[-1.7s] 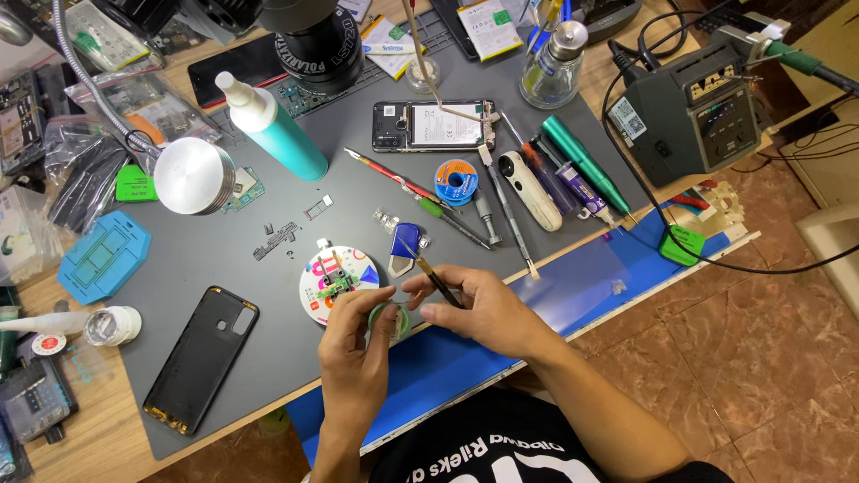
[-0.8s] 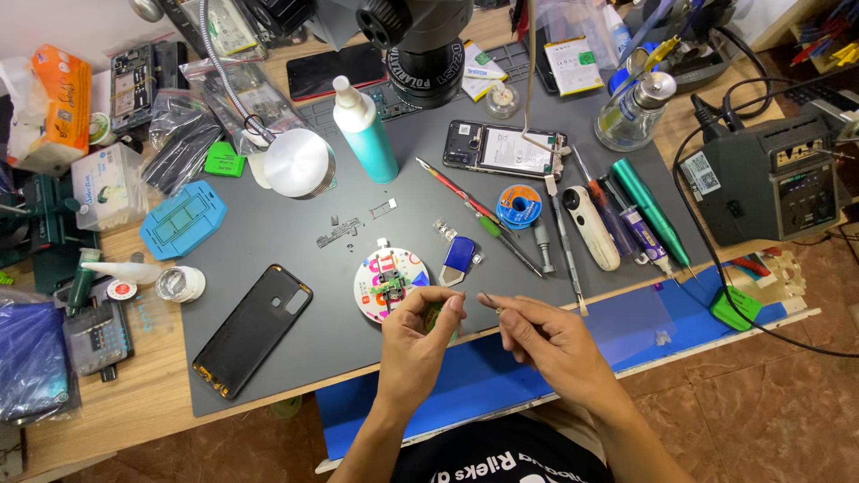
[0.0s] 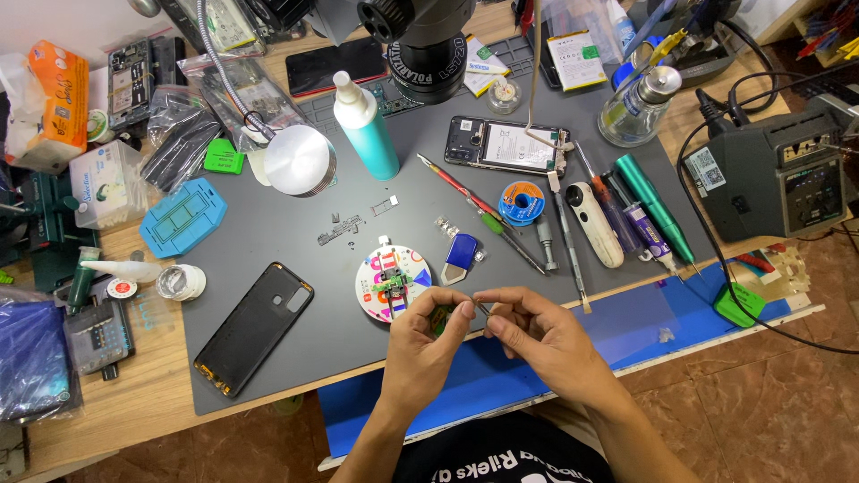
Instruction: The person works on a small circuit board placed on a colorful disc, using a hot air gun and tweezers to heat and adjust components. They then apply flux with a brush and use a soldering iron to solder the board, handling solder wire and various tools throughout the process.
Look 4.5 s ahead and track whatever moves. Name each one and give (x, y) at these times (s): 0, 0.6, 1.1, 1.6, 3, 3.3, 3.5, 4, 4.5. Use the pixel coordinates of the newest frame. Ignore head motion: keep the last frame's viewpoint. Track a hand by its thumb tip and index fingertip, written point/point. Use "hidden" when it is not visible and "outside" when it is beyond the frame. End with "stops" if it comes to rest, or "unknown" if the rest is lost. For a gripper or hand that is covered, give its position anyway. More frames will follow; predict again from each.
green desoldering wick spool: (442, 319) (448, 318) (451, 320) (455, 325) (432, 342) (434, 338) (428, 337) (436, 344) (436, 346)
black tweezers with gold tips: (493, 318) (493, 312) (493, 312) hidden (533, 285) (523, 315) (521, 325) (532, 319) (526, 316)
left hand: (469, 307)/(472, 310) (475, 303)/(477, 307) (476, 304)/(478, 308) (478, 305)/(479, 312) (456, 325)/(463, 328) (462, 324)/(466, 328) (456, 320)/(459, 328) (465, 330)/(465, 336) (463, 332)/(464, 337)
right hand: (491, 322)/(476, 300) (496, 318)/(483, 304) (496, 319)/(481, 298) (493, 320)/(479, 296) (512, 285)/(504, 277) (475, 316)/(475, 323) (478, 311)/(474, 311) (478, 324)/(477, 330) (475, 322)/(479, 332)

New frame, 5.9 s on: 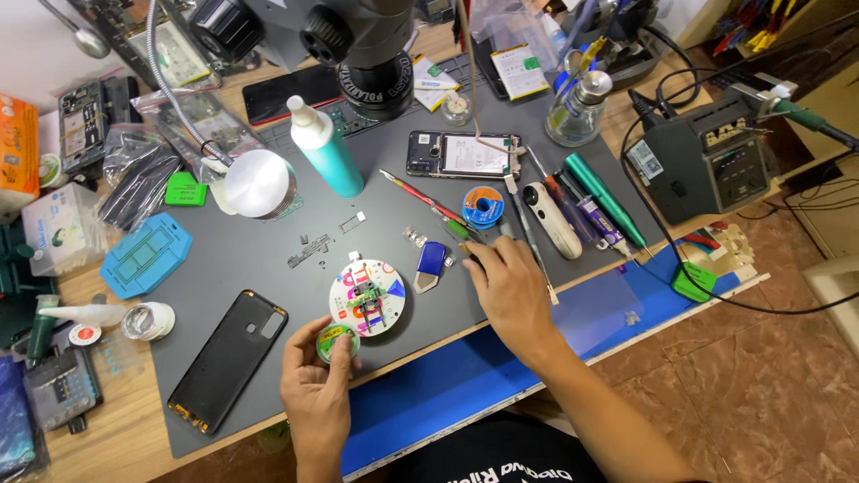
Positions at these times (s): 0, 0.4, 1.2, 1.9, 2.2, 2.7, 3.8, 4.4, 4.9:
green desoldering wick spool: (337, 343) (318, 338) (322, 341) (337, 344) stops
purple flux syringe: (595, 215) (595, 215) (512, 237) (307, 278) (314, 277) (323, 275) (336, 273) stops
left hand: (344, 341)/(329, 320) (324, 338)/(305, 316) (341, 355)/(308, 325) (351, 356)/(327, 334) stops
right hand: (470, 262)/(469, 245) (569, 214)/(569, 198) (550, 238)/(546, 206) (381, 233)/(394, 281) (379, 238)/(394, 282) (378, 238)/(396, 281) (379, 237)/(398, 281) (376, 241)/(394, 284) (366, 241)/(390, 282)

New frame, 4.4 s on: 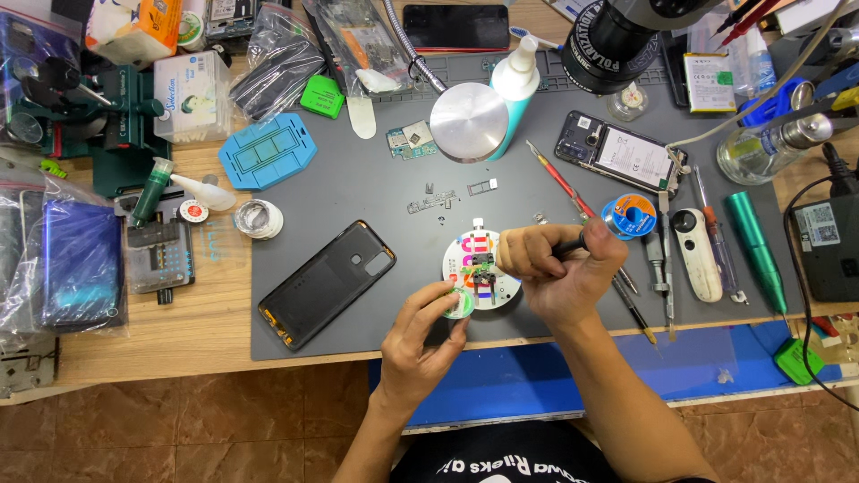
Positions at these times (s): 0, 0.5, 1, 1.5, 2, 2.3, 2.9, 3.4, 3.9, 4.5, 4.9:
green desoldering wick spool: (459, 302) (459, 302) (459, 302) (466, 306) (470, 307) (470, 307) (471, 306) (474, 308) (476, 305) stops
purple flux syringe: (552, 250) (547, 249) (547, 248) (568, 246) (555, 246) (553, 246) (555, 245) (679, 256) (743, 263) stops
left hand: (464, 320)/(455, 299) (462, 320)/(455, 299) (463, 320)/(456, 299) (468, 323)/(463, 303) (472, 323)/(469, 304) (473, 323)/(470, 303) (472, 322)/(469, 304) (475, 323)/(472, 306) (475, 317)/(476, 301) (477, 306)/(475, 294) (476, 309)/(471, 297)
right hand: (587, 224)/(563, 271) (580, 221)/(559, 268) (580, 219)/(557, 268) (613, 215)/(576, 268) (594, 216)/(565, 267) (591, 215)/(563, 267) (592, 216)/(564, 267) (663, 270)/(682, 218) (749, 269)/(761, 252) outside outside

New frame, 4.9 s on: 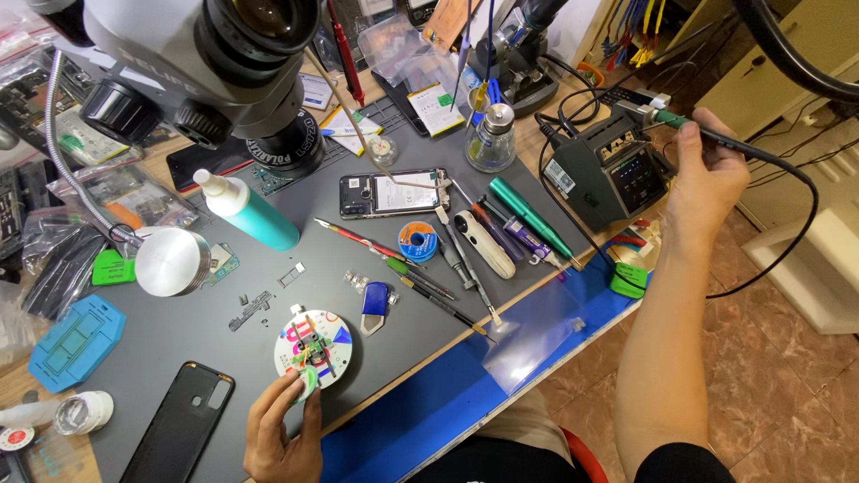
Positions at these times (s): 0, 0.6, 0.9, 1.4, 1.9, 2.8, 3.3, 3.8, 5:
green desoldering wick spool: (306, 384) (308, 384) (308, 390) (319, 387) (318, 390) (360, 367) (349, 367) (389, 358) (321, 403)
soldering iron with green grip: (687, 126) (482, 356) (394, 353) (398, 329) (396, 326) (712, 163) (716, 157) (712, 155) (376, 386)
left hand: (314, 389)/(298, 383) (317, 395)/(297, 387) (312, 404)/(301, 393) (317, 405)/(308, 393) (320, 407)/(309, 396) (360, 380)/(355, 364) (351, 384)/(345, 365) (390, 373)/(384, 357) (319, 421)/(311, 406)
right hand: (689, 125)/(696, 115) (468, 353)/(472, 340) (378, 359)/(374, 337) (394, 330)/(391, 318) (395, 327)/(393, 316) (682, 167)/(680, 148) (693, 149)/(681, 147) (691, 147)/(676, 145) (380, 387)/(373, 372)

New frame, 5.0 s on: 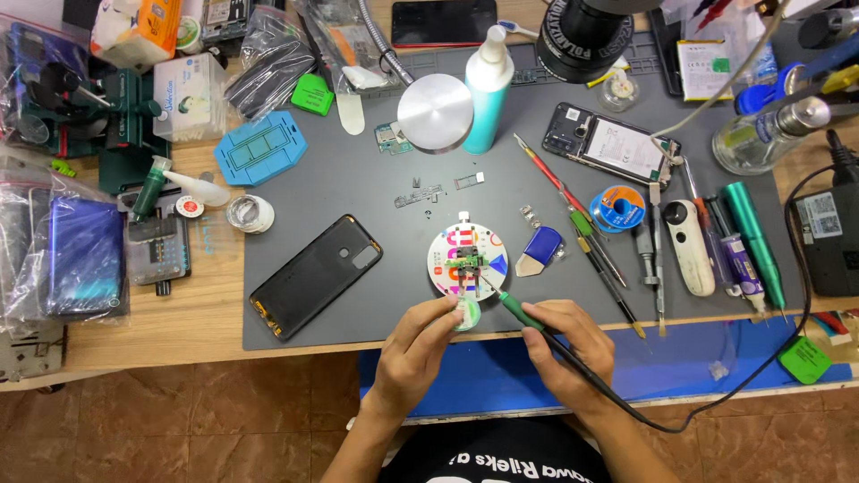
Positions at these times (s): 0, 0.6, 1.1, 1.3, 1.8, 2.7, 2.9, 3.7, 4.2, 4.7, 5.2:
green desoldering wick spool: (466, 313) (467, 299) (467, 298) (467, 297) (469, 300) (464, 298) stops
soldering iron with green grip: (537, 326) (518, 309) (515, 309) (514, 309) (514, 308) (513, 309) (514, 310) (513, 310) (512, 309) (512, 311) (530, 308)
right hand: (527, 328)/(527, 310) (508, 310)/(508, 293) (504, 310)/(503, 294) (504, 311)/(502, 294) (502, 311)/(501, 293) (502, 310)/(501, 293) (503, 311)/(500, 293) (504, 312)/(501, 296) (502, 311)/(501, 293) (503, 315)/(502, 298) (522, 310)/(523, 295)

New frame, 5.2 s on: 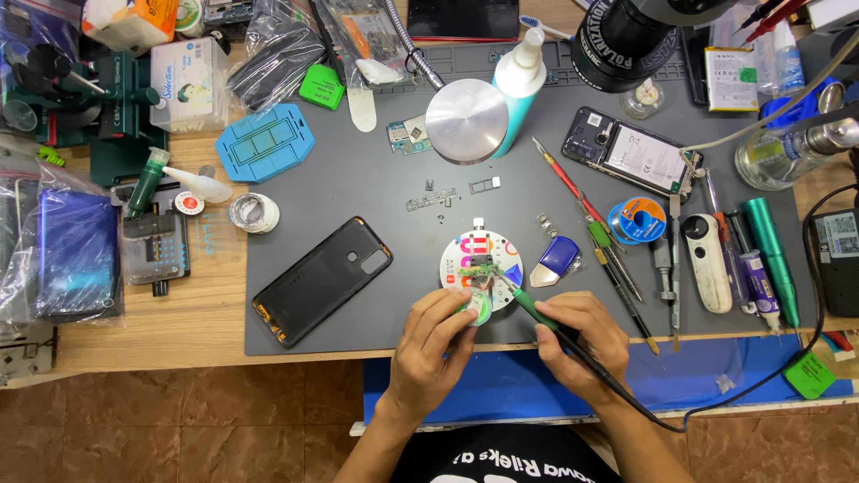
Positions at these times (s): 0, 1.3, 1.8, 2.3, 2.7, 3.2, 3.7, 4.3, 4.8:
soldering iron with green grip: (548, 322) (531, 324) (530, 324) (529, 323) (529, 326) (528, 326) (521, 334) stops
right hand: (539, 324)/(541, 309) (519, 323)/(519, 308) (519, 324)/(519, 308) (518, 324)/(520, 308) (518, 324)/(518, 306) (519, 327)/(519, 309) (510, 330)/(513, 310) (507, 334)/(512, 313) (506, 337)/(512, 315)

